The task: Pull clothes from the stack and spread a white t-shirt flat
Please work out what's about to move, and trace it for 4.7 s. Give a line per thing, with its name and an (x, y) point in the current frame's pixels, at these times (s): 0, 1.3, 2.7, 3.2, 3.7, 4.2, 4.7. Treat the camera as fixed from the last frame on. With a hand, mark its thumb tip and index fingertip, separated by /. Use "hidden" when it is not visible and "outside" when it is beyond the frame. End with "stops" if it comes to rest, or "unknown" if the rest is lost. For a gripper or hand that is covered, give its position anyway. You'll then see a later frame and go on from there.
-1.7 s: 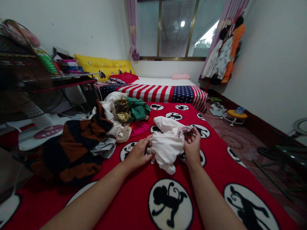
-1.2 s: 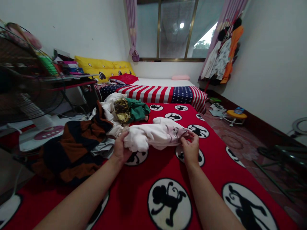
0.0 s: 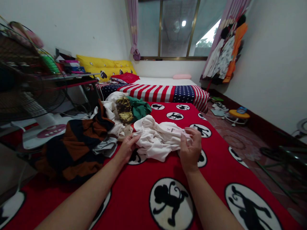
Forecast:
white t-shirt with pink print: (158, 137) (160, 147) (157, 143) (155, 131) (157, 151) (160, 150) (152, 179)
left hand: (141, 135)/(143, 134) (132, 133)/(133, 128) (166, 166)/(166, 152) (100, 120)/(101, 116) unknown
right hand: (183, 136)/(184, 131) (202, 129)/(203, 130) (179, 133)/(179, 132) (220, 134)/(224, 132) (190, 133)/(190, 130) (170, 152)/(167, 152) (182, 140)/(184, 131)

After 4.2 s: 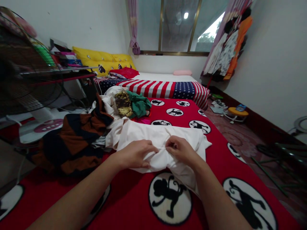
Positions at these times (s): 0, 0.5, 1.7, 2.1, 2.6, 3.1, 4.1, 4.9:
white t-shirt with pink print: (160, 146) (152, 174) (159, 148) (157, 144) (165, 145) (172, 149) (167, 149) (155, 126)
left hand: (148, 163)/(159, 155) (150, 152)/(154, 148) (139, 141)/(141, 132) (135, 125)/(133, 123) (168, 169)/(173, 163) (149, 156)/(149, 138) (157, 156)/(158, 138) (116, 118)/(119, 113)
right hand: (170, 148)/(167, 148) (182, 135)/(185, 127) (174, 139)/(173, 133) (173, 133)/(170, 134) (183, 132)/(183, 125) (207, 129)/(207, 124) (184, 136)/(180, 133) (197, 128)/(196, 125)

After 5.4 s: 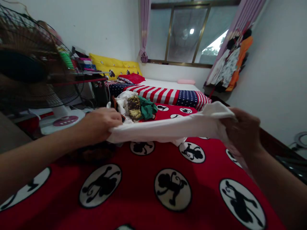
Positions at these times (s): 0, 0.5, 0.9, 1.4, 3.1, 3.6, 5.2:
white t-shirt with pink print: (168, 129) (161, 181) (159, 178) (163, 184) (174, 179) (168, 174) (170, 171)
left hand: (109, 122)/(119, 123) (139, 146)/(141, 147) (139, 144)/(141, 140) (109, 173)/(118, 172) (108, 211)/(115, 204) (140, 130)/(140, 126) (145, 125)/(148, 117)
right hand: (219, 119)/(216, 117) (220, 150)/(211, 157) (183, 133)/(187, 131) (226, 197)/(226, 192) (255, 229)/(242, 216) (172, 158)/(170, 157) (171, 156)/(170, 156)

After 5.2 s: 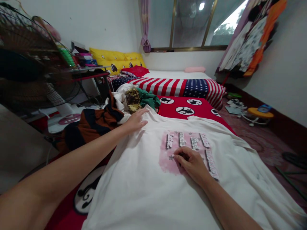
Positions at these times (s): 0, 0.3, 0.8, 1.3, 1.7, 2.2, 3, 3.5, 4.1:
white t-shirt with pink print: (175, 171) (174, 172) (175, 172) (175, 170) (175, 172) (172, 169) (172, 169) (172, 164) (172, 163)
left hand: (146, 121)/(149, 112) (121, 155)/(121, 158) (125, 162)/(122, 162) (114, 173)/(115, 167) (105, 199)/(113, 186) (139, 153)/(141, 149) unknown
right hand: (176, 156)/(175, 156) (175, 156)/(175, 157) (175, 156)/(175, 156) (175, 157)/(175, 157) (175, 157)/(176, 157) (176, 157)/(175, 157) (178, 156)/(179, 152) (203, 119)/(204, 118) (208, 113)/(207, 114)

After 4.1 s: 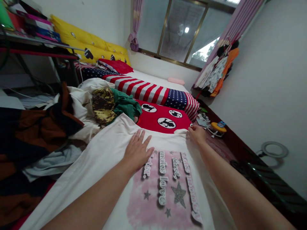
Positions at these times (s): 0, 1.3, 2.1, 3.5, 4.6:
white t-shirt with pink print: (146, 182) hidden (145, 181) (141, 187) (139, 183)

